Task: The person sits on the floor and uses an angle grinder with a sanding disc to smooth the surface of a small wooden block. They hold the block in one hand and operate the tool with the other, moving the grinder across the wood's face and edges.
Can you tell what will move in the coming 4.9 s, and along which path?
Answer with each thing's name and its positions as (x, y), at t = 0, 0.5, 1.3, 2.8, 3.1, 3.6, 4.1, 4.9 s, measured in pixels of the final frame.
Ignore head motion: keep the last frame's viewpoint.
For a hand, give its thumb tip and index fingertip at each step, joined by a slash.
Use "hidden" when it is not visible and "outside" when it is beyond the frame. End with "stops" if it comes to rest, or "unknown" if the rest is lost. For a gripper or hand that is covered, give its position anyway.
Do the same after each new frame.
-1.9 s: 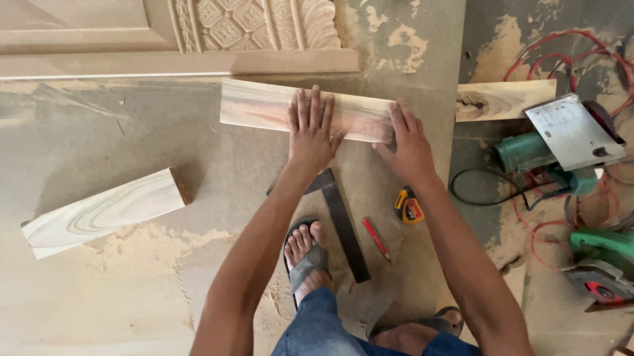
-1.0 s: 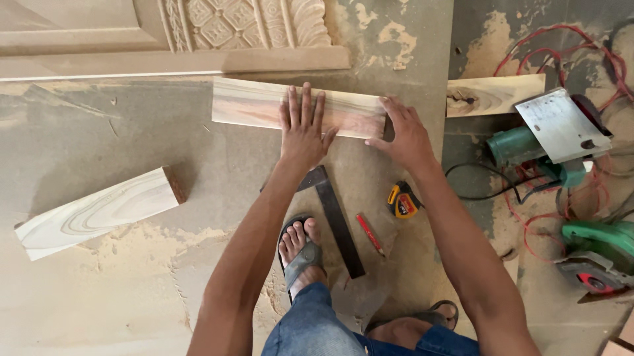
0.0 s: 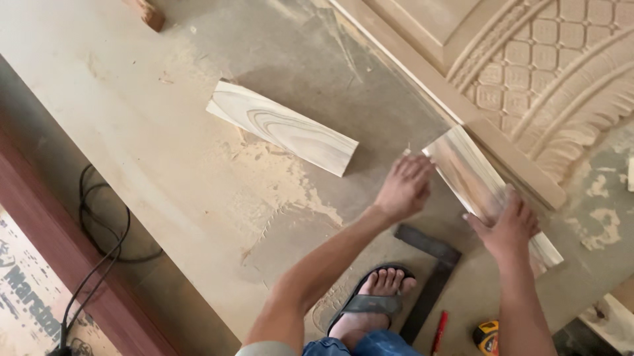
pink-streaked wooden block: (490, 198) (467, 179) (301, 75) hidden hidden hidden hidden hidden
pale wooden block with curved grain: (282, 127) (262, 119) (300, 97) stops
small wood offcut: outside outside outside outside (631, 333) (580, 310) (610, 308) (610, 308)
left hand: (425, 185)/(432, 163) (352, 158)/(348, 146) (335, 174)/(340, 164) (542, 227)/(559, 209) (548, 221)/(569, 205) (591, 228)/(617, 214) (576, 221)/(601, 201) (574, 222)/(597, 202)
right hand: (465, 218)/(510, 185) (467, 216)/(508, 176) (345, 116)/(370, 78) (595, 196)/outside (568, 298)/(607, 336) (562, 300)/(534, 332) outside outside

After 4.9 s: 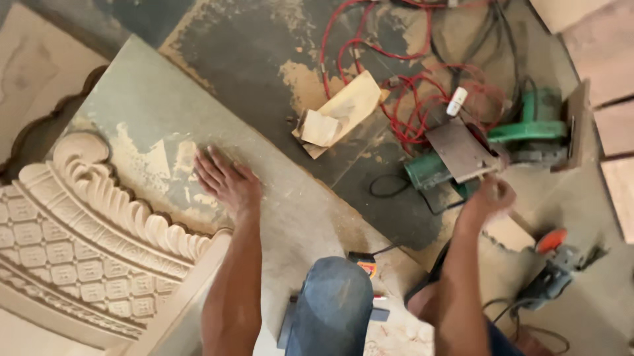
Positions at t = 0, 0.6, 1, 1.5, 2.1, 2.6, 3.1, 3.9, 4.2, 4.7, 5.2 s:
small wood offcut: (317, 128) (328, 129) (298, 111) outside hidden hidden hidden hidden hidden hidden hidden
yellowish plank with a dark knot: (345, 111) (333, 115) (313, 111) outside hidden hidden hidden hidden hidden hidden hidden
green power cutter with metal base plate: (456, 158) (467, 177) stops
yellow and black tape measure: (364, 266) (364, 266) (364, 266) (364, 266) (364, 266) (364, 266) (364, 266) (374, 261) (344, 245) (250, 214) (227, 180)
red carpenter pencil: (366, 308) (366, 308) (366, 308) (366, 308) (366, 308) (366, 308) (366, 308) (374, 281) (343, 253) (257, 206) (237, 146)
black try square: (289, 318) (289, 318) (289, 318) (289, 318) (289, 318) (289, 318) (289, 318) (289, 318) (289, 318) (289, 318) (330, 300)
left hand: (238, 165)/(211, 151) (235, 164)/(207, 148) (236, 159)/(206, 142) (239, 156)/(209, 138) (238, 168)/(209, 153) (246, 173)/(214, 162) (221, 192)/(209, 181) outside outside outside (297, 306)/(285, 300)
right hand: (491, 176)/(493, 187) (350, 146)/(321, 116) (327, 140)/(329, 93) outside (328, 166)/(328, 157) (357, 269)/(360, 257) (365, 321)/(364, 295) (371, 288)/(370, 274) (335, 271)/(339, 257) (246, 210)/(248, 208) (234, 148)/(238, 145)

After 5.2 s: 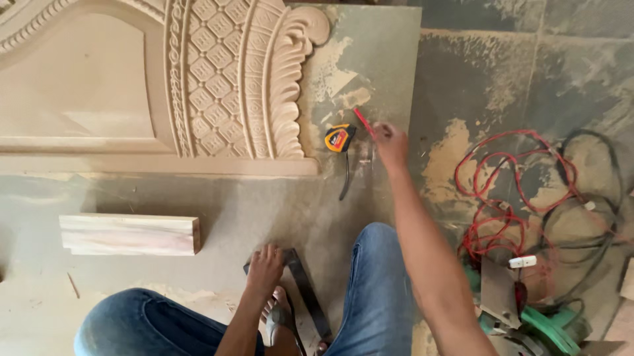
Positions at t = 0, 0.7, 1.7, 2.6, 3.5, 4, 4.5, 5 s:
green power cutter with metal base plate: (497, 294) (497, 294) (497, 294) outside (450, 354) stops
red carpenter pencil: (365, 124) (374, 111) stops
black try square: (302, 282) (381, 166) (444, 97) stops
red extension cord with white socket: (505, 198) (505, 198) (505, 198) (505, 198) (504, 208) (520, 224) (523, 237) (524, 237)
left hand: (280, 260)/(279, 247) (376, 156)/(382, 127) (403, 220)/(409, 209) (439, 333)/(446, 321) (470, 277)/(472, 266) (484, 294)/(474, 289) (488, 325)/(486, 321) (481, 303)/(478, 303)
right hand: (376, 122)/(377, 124) (370, 187)/(375, 190) (437, 262)/(435, 258) outside (537, 272)/(533, 279) (484, 345)/(489, 336) (468, 333)/(448, 331) (475, 340)/(456, 332)

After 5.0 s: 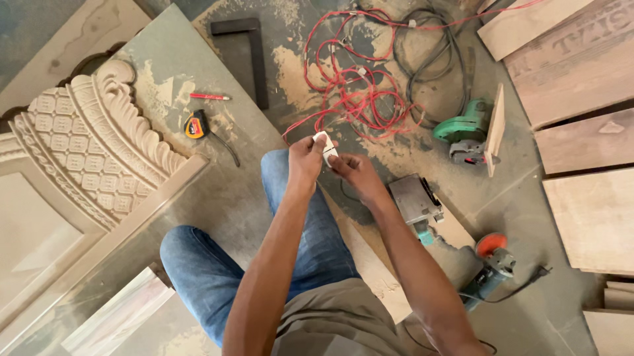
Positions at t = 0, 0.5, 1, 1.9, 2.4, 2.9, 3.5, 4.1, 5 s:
red extension cord with white socket: (355, 81) (349, 81) (358, 82) (349, 70) (306, 46) (322, 21) (311, 38) stops
left hand: (321, 136)/(329, 139) (323, 131)/(332, 132) (341, 122)/(348, 124) (291, 119)/(289, 123) (283, 96)/(283, 96) (303, 85)/(305, 69) (306, 110)/(309, 101) (259, 162)/(265, 152) (273, 162)/(279, 153)
right hand: (332, 159)/(328, 168) (335, 155)/(346, 171) (354, 154)/(347, 159) (385, 108)/(416, 110) (332, 25)/(336, 22) unknown

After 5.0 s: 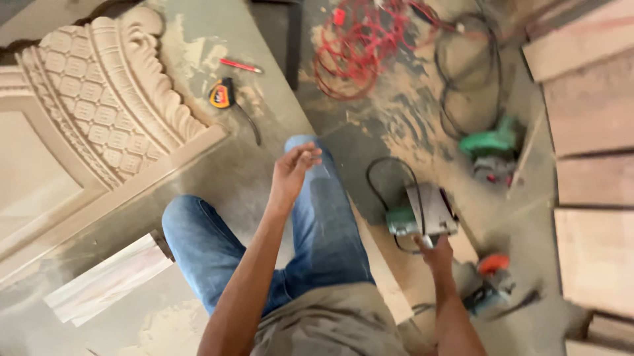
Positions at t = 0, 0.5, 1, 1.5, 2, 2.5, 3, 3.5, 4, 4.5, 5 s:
pink-streaked wooden block: (104, 276) (104, 276) (104, 276) (104, 276) (104, 276) (104, 276) (104, 276) (104, 276) (143, 249) (117, 237) (107, 230)
pale wooden block with curved grain: (121, 293) (121, 293) (121, 293) (121, 293) (121, 293) (121, 293) (121, 293) (121, 293) (148, 269) (122, 253) hidden
green power cutter with metal base plate: (424, 216) (404, 174) outside outside stops
yellow and black tape measure: (222, 94) (222, 94) (222, 94) (222, 94) (222, 94) (222, 94) (222, 94) (222, 94) (222, 94) (222, 94) (219, 28)
red carpenter pencil: (241, 65) (241, 65) (241, 65) (241, 65) (241, 65) (241, 65) (241, 65) (241, 65) (241, 65) (241, 65) (250, 1)
left hand: (307, 152)/(313, 144) (238, 5)/outside outside (219, 5)/outside outside (224, 104)/(243, 88) (236, 176)/(239, 153) (190, 196)/(179, 190) (170, 220)/(172, 256) (172, 199)/(143, 213) (261, 30)/(239, 17)
right hand: (412, 232)/(434, 232) (407, 171)/(418, 174) outside outside (265, 51)/(274, 42) (224, 122)/(218, 100) (268, 138)/(256, 139) (205, 175)/(197, 190) (222, 160)/(223, 166) (274, 100)/(273, 98) (279, 14)/(280, 6)

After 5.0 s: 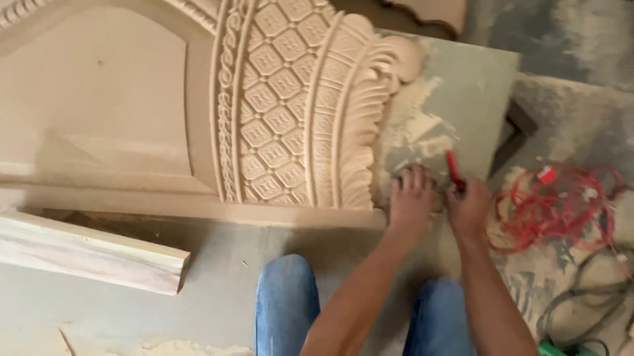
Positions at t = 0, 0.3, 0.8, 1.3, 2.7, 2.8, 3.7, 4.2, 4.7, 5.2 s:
yellow and black tape measure: (411, 180) (349, 143) (225, 157) stops
red carpenter pencil: (454, 170) (400, 148) (261, 136) stops
red extension cord with white socket: (555, 208) (555, 208) (555, 208) (555, 208) (555, 208) (555, 208) (555, 208) (555, 208) (555, 208) (530, 231)
angle grinder with orange sanding disc: outside outside outside outside outside outside outside (394, 243) (391, 234) (391, 234)
left hand: (434, 196)/(426, 165) (356, 163)/(342, 131) (304, 185)/(290, 172) outside outside outside outside (407, 239)/(388, 240) (524, 328)/(527, 322) (499, 309)/(503, 317)
right hand: (454, 184)/(462, 179) (404, 172)/(405, 167) (369, 186)/(371, 184) outside outside outside outside outside outside (510, 212)/(524, 215)

